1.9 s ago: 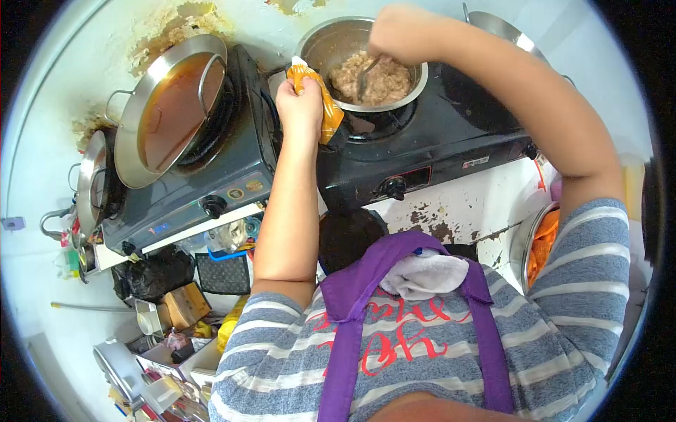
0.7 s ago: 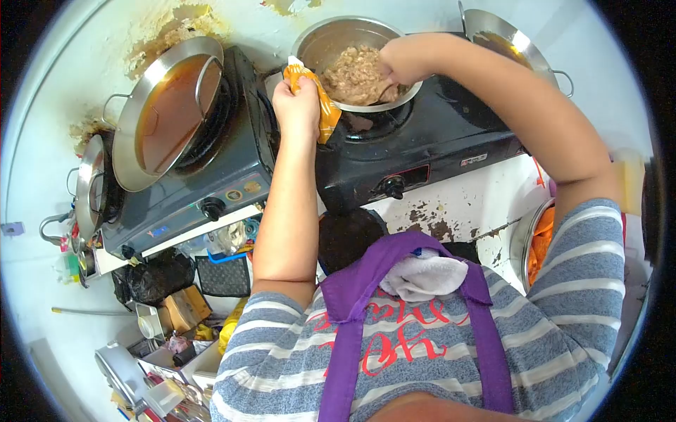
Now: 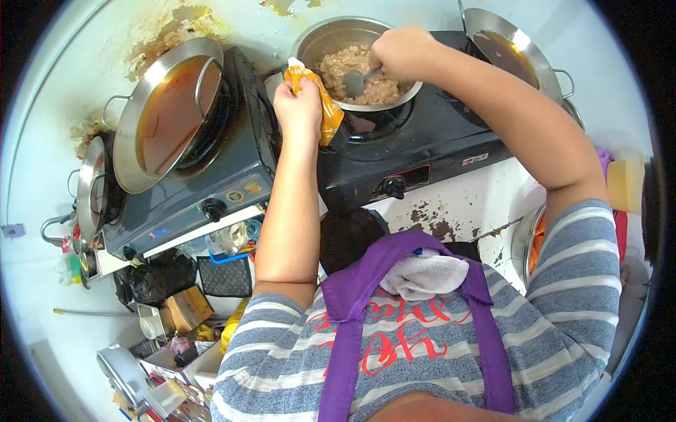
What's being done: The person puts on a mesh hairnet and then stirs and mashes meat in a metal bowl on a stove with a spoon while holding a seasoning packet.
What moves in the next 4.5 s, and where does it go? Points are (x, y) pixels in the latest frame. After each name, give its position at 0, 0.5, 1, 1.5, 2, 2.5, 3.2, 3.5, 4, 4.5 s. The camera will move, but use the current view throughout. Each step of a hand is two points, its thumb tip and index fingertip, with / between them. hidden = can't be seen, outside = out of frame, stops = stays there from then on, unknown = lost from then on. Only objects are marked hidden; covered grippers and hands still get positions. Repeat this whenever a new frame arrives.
metal spoon: (362, 79) (336, 77) (353, 62) (369, 48) (345, 71) (366, 78) (341, 60) (357, 86) (388, 75) (357, 64)
right hand: (392, 64)/(384, 60) (368, 70)/(368, 68) (410, 69)/(408, 66) (397, 37)/(398, 34) (384, 59)/(376, 57) (412, 57)/(411, 58) (370, 45)/(370, 44) (397, 62)/(395, 63) (413, 55)/(413, 53) (388, 58)/(387, 56)

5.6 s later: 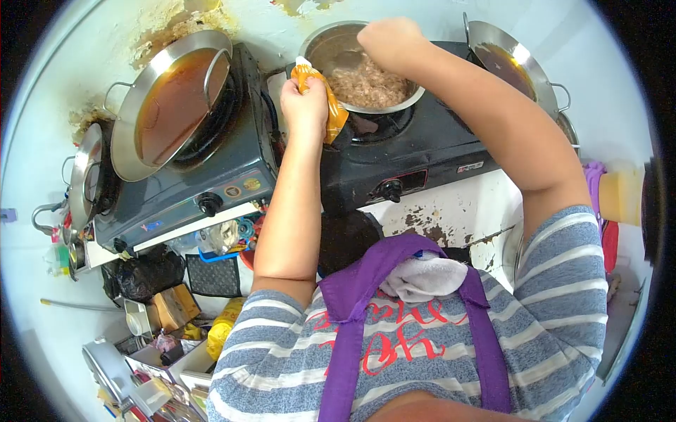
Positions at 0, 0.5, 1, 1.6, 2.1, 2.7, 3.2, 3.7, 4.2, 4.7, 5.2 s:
metal spoon: (352, 58) (374, 60) (400, 91) (375, 51) (406, 75) (386, 38) (368, 78) (380, 46) (374, 70) (363, 70) (402, 68)
right hand: (379, 50)/(380, 49) (401, 47)/(401, 45) (414, 81)/(421, 76) (404, 44)/(408, 43) (414, 63)/(417, 58) (409, 31)/(411, 28) (384, 52)/(388, 47) (407, 36)/(410, 29) (399, 49)/(397, 42) (392, 58)/(388, 57) (415, 55)/(415, 52)

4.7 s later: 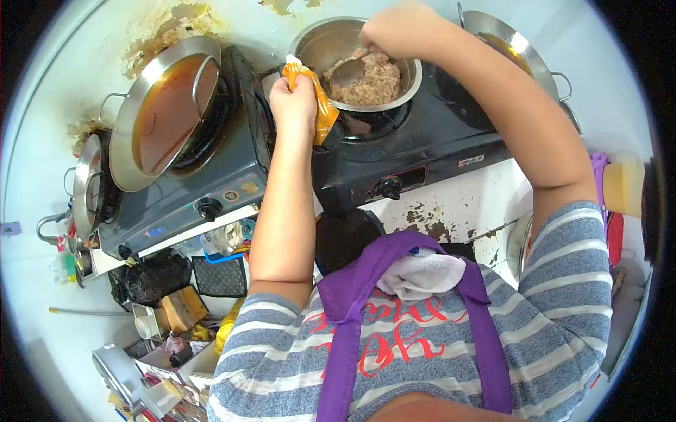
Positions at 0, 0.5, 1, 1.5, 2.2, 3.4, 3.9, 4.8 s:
metal spoon: (354, 68) (395, 63) (376, 73) (379, 57) (348, 44) (374, 59) (339, 75) hidden
right hand: (383, 53)/(379, 53) (407, 49)/(407, 46) (379, 68)/(386, 65) (403, 49)/(396, 44) (376, 40)/(372, 38) (399, 39)/(400, 33) (362, 53)/(359, 52) (396, 35)/(404, 30)

